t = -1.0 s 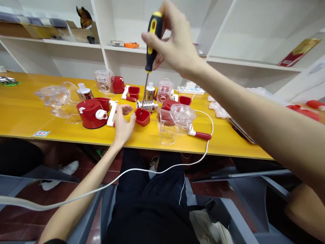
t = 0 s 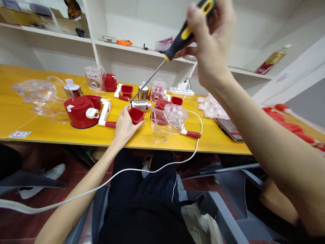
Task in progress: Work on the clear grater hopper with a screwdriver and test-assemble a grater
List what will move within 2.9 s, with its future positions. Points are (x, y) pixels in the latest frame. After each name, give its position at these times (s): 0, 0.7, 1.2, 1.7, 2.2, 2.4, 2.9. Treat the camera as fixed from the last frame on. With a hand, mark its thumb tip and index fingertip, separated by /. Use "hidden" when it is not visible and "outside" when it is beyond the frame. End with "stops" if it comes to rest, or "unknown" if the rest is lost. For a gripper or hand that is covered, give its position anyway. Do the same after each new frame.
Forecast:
black and yellow screwdriver: (172, 52) (239, 103) (228, 108) (277, 118) (274, 119) (265, 119) (263, 119)
clear plastic grater hopper: (168, 122) (171, 120) stops
left hand: (143, 123)/(131, 106) (181, 124)/(181, 105) (181, 116)/(185, 103) (180, 99)/(178, 92) (189, 124)/(190, 110) (193, 124)/(184, 106) (184, 124)/(189, 105)
right hand: (195, 6)/(193, 17) (279, 115)/(251, 113) (275, 113)/(248, 113) outside outside/(320, 114) outside/(316, 113) (324, 119)/(312, 113)

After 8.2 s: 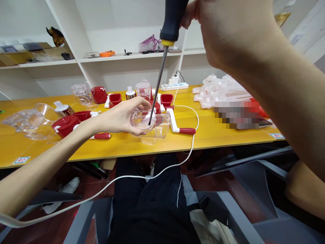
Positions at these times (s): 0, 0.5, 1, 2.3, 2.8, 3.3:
black and yellow screwdriver: hidden hidden (165, 48) hidden (174, 49) (173, 45)
left hand: (144, 132)/(149, 110) (146, 130)/(150, 109) (147, 124)/(148, 103) (148, 127)/(147, 107) (148, 126)/(148, 106) (138, 123)/(142, 102)

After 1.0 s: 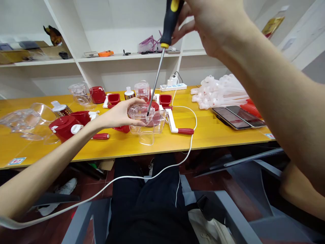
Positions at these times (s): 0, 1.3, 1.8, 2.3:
black and yellow screwdriver: (164, 49) hidden (173, 50) (172, 46)
left hand: (145, 124)/(147, 104) (147, 127)/(146, 108) (147, 127)/(147, 107) (137, 123)/(141, 102)

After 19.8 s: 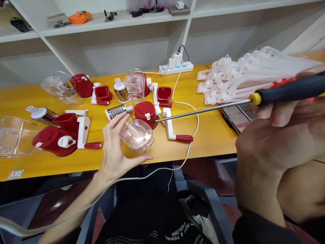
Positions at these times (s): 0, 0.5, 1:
clear plastic grater hopper: (137, 136) (136, 135) (145, 138)
left hand: (151, 154)/(128, 114) (152, 149)/(120, 132) (140, 151)/(137, 125)

